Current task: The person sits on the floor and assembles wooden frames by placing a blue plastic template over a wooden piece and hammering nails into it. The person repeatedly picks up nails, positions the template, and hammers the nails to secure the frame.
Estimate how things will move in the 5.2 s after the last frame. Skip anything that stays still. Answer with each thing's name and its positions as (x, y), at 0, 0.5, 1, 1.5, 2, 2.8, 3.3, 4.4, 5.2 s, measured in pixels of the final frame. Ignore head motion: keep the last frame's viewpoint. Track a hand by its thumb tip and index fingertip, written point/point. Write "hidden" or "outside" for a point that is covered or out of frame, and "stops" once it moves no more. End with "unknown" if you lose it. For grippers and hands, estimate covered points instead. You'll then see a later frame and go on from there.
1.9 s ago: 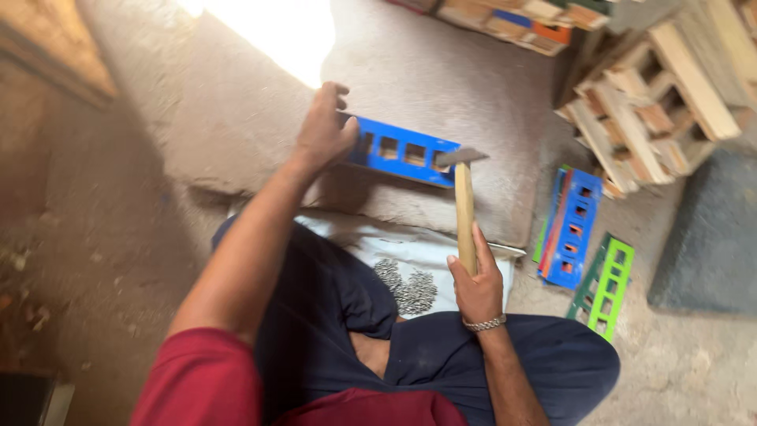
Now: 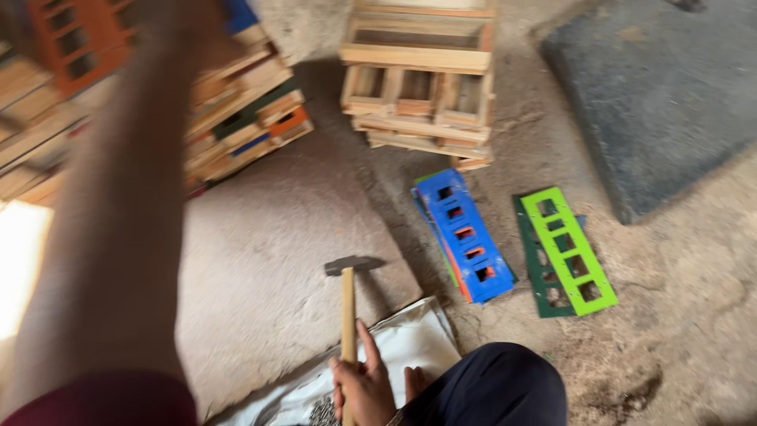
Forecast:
wooden-handled hammer: (349, 325) (349, 325) (347, 321) (349, 333) (345, 346) (300, 376) (283, 344) outside (281, 390)
assembled wooden box with blue plate: (234, 17) (204, 29) (204, 29) (204, 29) (204, 29) hidden hidden hidden hidden
rectangular wooden frame: (419, 38) (413, 48) (399, 75) (233, 309) (210, 352) (254, 306) (258, 304) (264, 294) (266, 290)
left hand: (267, 47)/(236, 2) (358, 93)/(373, 69) (388, 113)/(387, 82) (242, 310)/(242, 312) (238, 322)/(254, 322) (251, 297)/(252, 296) (256, 297)/(256, 292) (249, 337)/(230, 321) (253, 332)/(242, 316)
right hand: (333, 362)/(357, 322) (327, 373)/(351, 335) (323, 375)/(347, 334) (340, 351)/(345, 336) (358, 330)/(361, 331) (354, 352)/(362, 298) (353, 328)/(349, 284) (324, 424)/(291, 391) (352, 367)/(361, 310)

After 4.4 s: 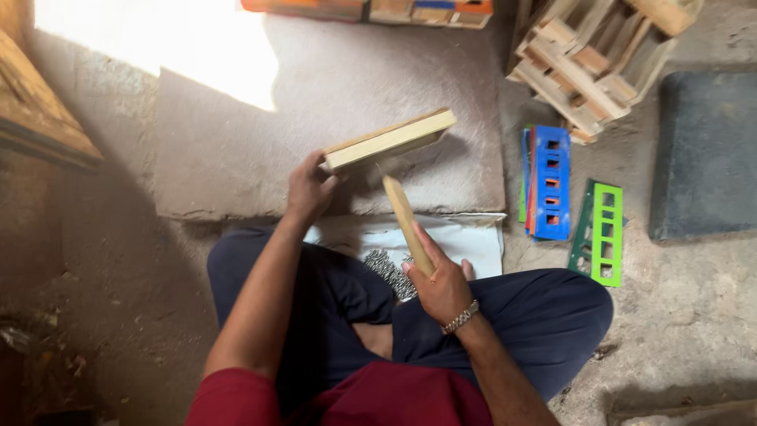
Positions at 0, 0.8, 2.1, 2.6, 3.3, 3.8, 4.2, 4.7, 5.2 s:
wooden-handled hammer: (406, 222) (437, 208) (457, 211) stops
rectangular wooden frame: (389, 142) (389, 141) (354, 158) (364, 172) (354, 184) (364, 187) stops
blue plastic plate with cutouts: (552, 183) (552, 183) (551, 182) (539, 157) (361, 183) stops
left hand: (343, 174)/(333, 151) (349, 171)/(341, 154) (323, 182)/(333, 177) (340, 195)/(343, 191) (284, 182)/(284, 181) (303, 187)/(298, 171) (325, 214)/(291, 156) (309, 209)/(303, 164) (326, 216)/(286, 157)
right hand: (402, 263)/(415, 219) (423, 238)/(452, 199) (527, 208)/(546, 207) (522, 193)/(534, 192) (394, 206)/(394, 185) (403, 213)/(418, 171) (418, 214)/(415, 154) (425, 210)/(408, 155) (430, 218)/(449, 160)

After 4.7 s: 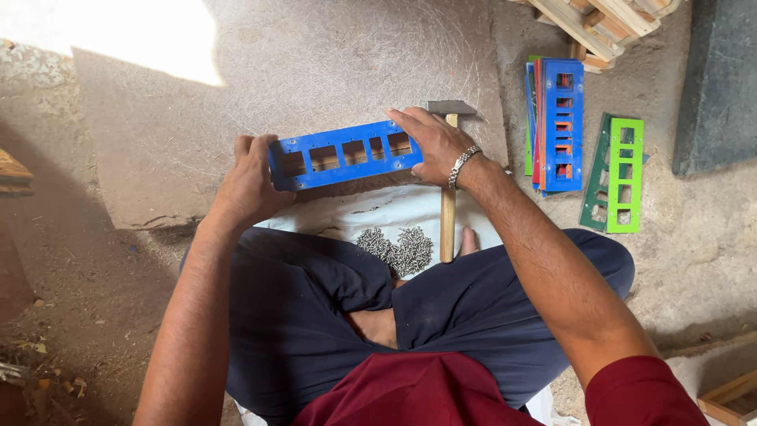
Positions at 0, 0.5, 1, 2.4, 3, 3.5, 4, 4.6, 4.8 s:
wooden-handled hammer: (450, 189) (450, 189) (450, 189) (450, 189) (450, 189) (450, 189) (450, 189) (450, 189) (455, 174)
left hand: (287, 189)/(272, 139) (306, 196)/(248, 135) (392, 266)/(387, 250) (321, 218)/(322, 216) (263, 196)/(265, 174) (268, 197)/(267, 176) (279, 172)/(280, 177) (374, 128)/(377, 119) (377, 123)/(378, 116)
right hand: (418, 173)/(392, 112) (424, 183)/(439, 113) (418, 210)/(459, 168) (413, 191)/(448, 157) (386, 175)/(414, 139) (384, 177)/(414, 140) (440, 190)/(459, 164) (423, 203)/(450, 184) (420, 206)/(446, 188)

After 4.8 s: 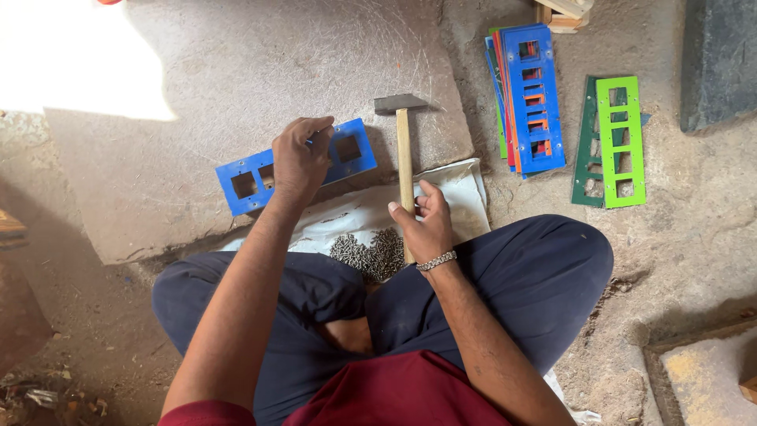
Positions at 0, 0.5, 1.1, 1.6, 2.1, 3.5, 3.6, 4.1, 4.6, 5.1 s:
wooden-handled hammer: (406, 172) (399, 166) (378, 168) (348, 173) (344, 167) (332, 170) (331, 170) (350, 180) (422, 193) (443, 178)
rectangular wooden frame: (297, 170) (297, 170) (297, 170) (297, 170) (297, 170) (304, 167) (305, 167) (302, 169) (301, 166) (340, 135)
blue plastic plate with cutouts: (296, 166) (296, 166) (296, 166) (296, 166) (296, 166) (303, 164) (304, 163) (302, 166) (301, 163) (339, 130)
left hand: (329, 130)/(330, 122) (336, 132)/(338, 129) (346, 131)/(350, 128) (345, 132)/(324, 102) (345, 130)/(316, 100) (334, 122)/(316, 97) (335, 124)/(319, 101) (335, 124)/(315, 96) (290, 200)/(258, 133) (299, 179)/(278, 101)
right hand: (392, 206)/(423, 182) (393, 209)/(413, 191) (405, 220)/(424, 180) (398, 224)/(407, 179) (401, 220)/(406, 177) (386, 206)/(386, 163) (396, 206)/(401, 164) (410, 221)/(415, 179) (431, 203)/(452, 168) (447, 184)/(468, 158)

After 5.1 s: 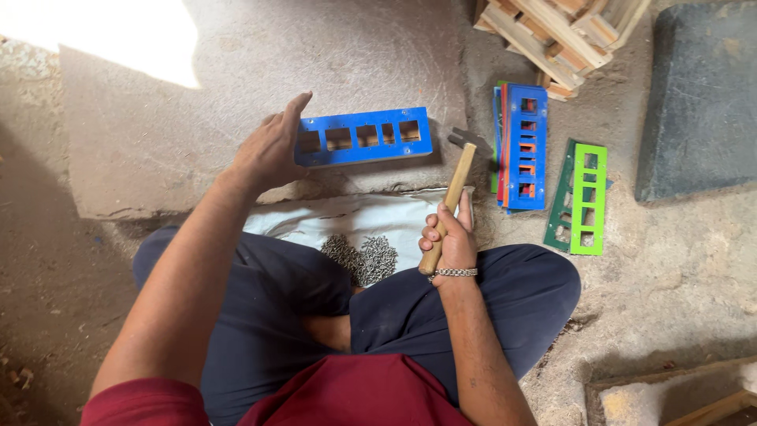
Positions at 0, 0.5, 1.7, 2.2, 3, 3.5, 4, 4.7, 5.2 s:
wooden-handled hammer: (453, 195) (450, 194) (432, 162) (437, 196) (436, 192) (437, 191) (440, 195) (427, 184) (359, 169)
rectangular wooden frame: (355, 141) (362, 138) (316, 118) (329, 124) (345, 129) stops
blue plastic plate with cutouts: (355, 136) (362, 133) (315, 113) (329, 119) (343, 125) stops
left hand: (304, 174)/(303, 96) (358, 169)/(359, 101) (324, 154)/(312, 92) (286, 167)/(284, 82) (355, 276)/(358, 262) (349, 232)/(358, 226) (290, 103)/(295, 102) (306, 115)/(310, 112) (307, 111)/(307, 103)
right hand: (443, 206)/(462, 187) (437, 208)/(458, 188) (419, 199)/(449, 159) (427, 206)/(444, 181) (427, 200)/(424, 204) (427, 201)/(424, 204) (429, 207)/(425, 204) (408, 225)/(437, 187) (364, 217)/(374, 175)

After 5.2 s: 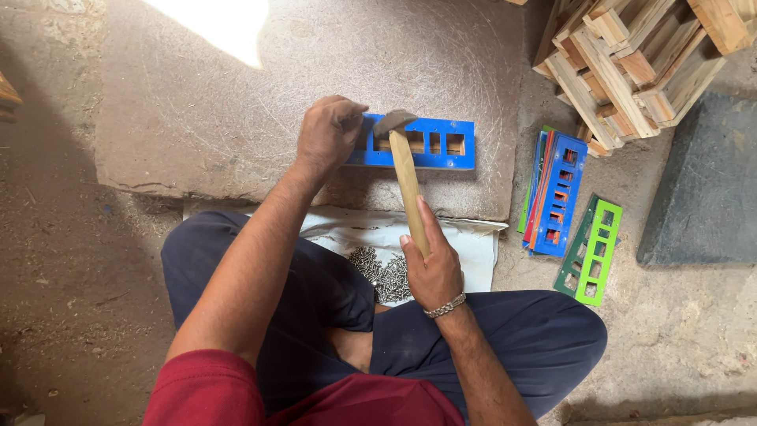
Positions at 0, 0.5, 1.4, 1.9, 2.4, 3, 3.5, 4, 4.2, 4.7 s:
wooden-handled hammer: (409, 189) (402, 169) (407, 161) (426, 153) (415, 157) (438, 198) (474, 232) (464, 231) (459, 229) (465, 202)
rectangular wooden frame: (402, 146) (402, 146) (402, 146) (400, 142) (397, 142) (400, 144) (381, 110) (362, 160) (366, 132) (368, 139)
blue plastic plate with cutouts: (402, 141) (402, 141) (402, 141) (400, 139) (396, 139) (399, 141) (381, 105) (364, 154) (365, 142) (367, 159)
left hand: (360, 115)/(362, 108) (356, 118)/(338, 75) (356, 116)/(332, 67) (343, 115)/(321, 62) (340, 108)/(328, 72) (347, 113)/(337, 72) (368, 161)/(350, 112) (363, 196)/(372, 133) (376, 168)/(368, 116) (384, 173)/(383, 130)
right hand: (405, 238)/(424, 198) (400, 221)/(414, 181) (404, 221)/(419, 180) (424, 209)/(446, 165) (408, 209)/(423, 170) (427, 239)/(452, 207) (453, 247)/(477, 227) (447, 242)/(468, 223) (441, 242)/(465, 222) (448, 252)/(482, 216)

